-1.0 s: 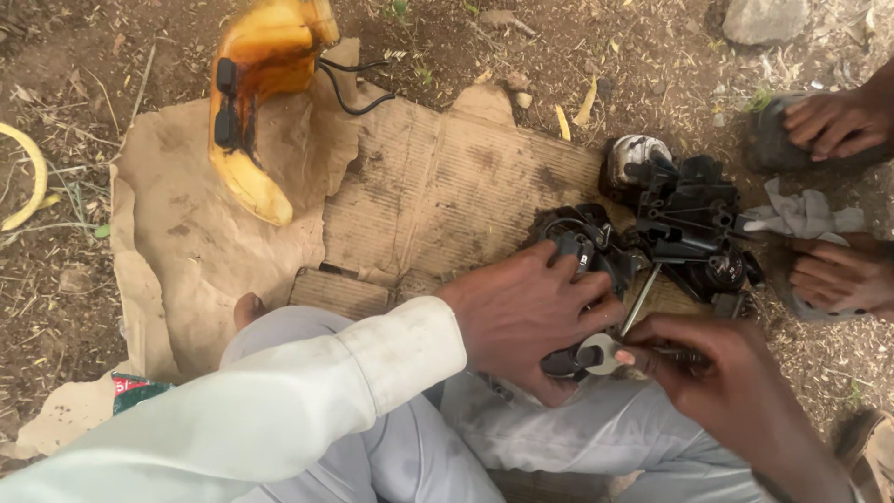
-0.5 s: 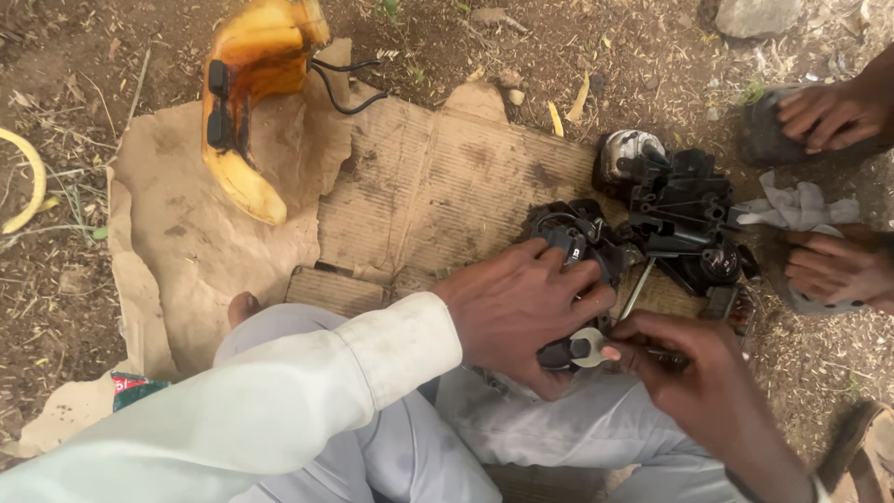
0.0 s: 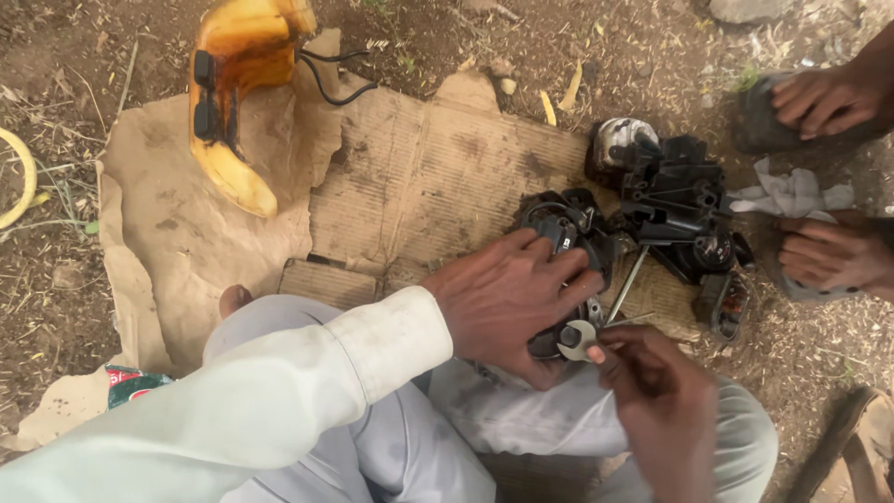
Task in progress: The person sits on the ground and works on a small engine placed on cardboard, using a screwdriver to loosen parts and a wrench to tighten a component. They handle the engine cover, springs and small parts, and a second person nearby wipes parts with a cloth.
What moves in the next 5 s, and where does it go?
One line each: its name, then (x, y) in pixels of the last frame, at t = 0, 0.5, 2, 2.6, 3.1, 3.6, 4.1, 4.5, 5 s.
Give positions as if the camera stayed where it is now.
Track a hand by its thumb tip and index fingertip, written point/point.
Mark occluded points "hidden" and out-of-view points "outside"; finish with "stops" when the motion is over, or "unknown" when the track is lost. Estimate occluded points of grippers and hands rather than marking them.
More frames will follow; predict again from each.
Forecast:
silver open-end wrench: (615, 355) (623, 354) (611, 357) (626, 363) (615, 329) (614, 332) (612, 348) (605, 354) (634, 365)
left hand: (566, 381)/(583, 275) (540, 384)/(563, 277) (557, 382)/(579, 272) (554, 386)/(569, 270) (550, 382)/(577, 279) (555, 380)/(577, 280) (565, 379)/(572, 276) (556, 383)/(568, 272) (543, 385)/(561, 266)
right hand: (596, 358)/(598, 338) (605, 359)/(606, 338) (587, 364)/(611, 342) (605, 380)/(622, 357) (606, 353)/(605, 317) (599, 352)/(596, 324) (593, 359)/(610, 334) (588, 359)/(605, 345) (612, 380)/(611, 343)

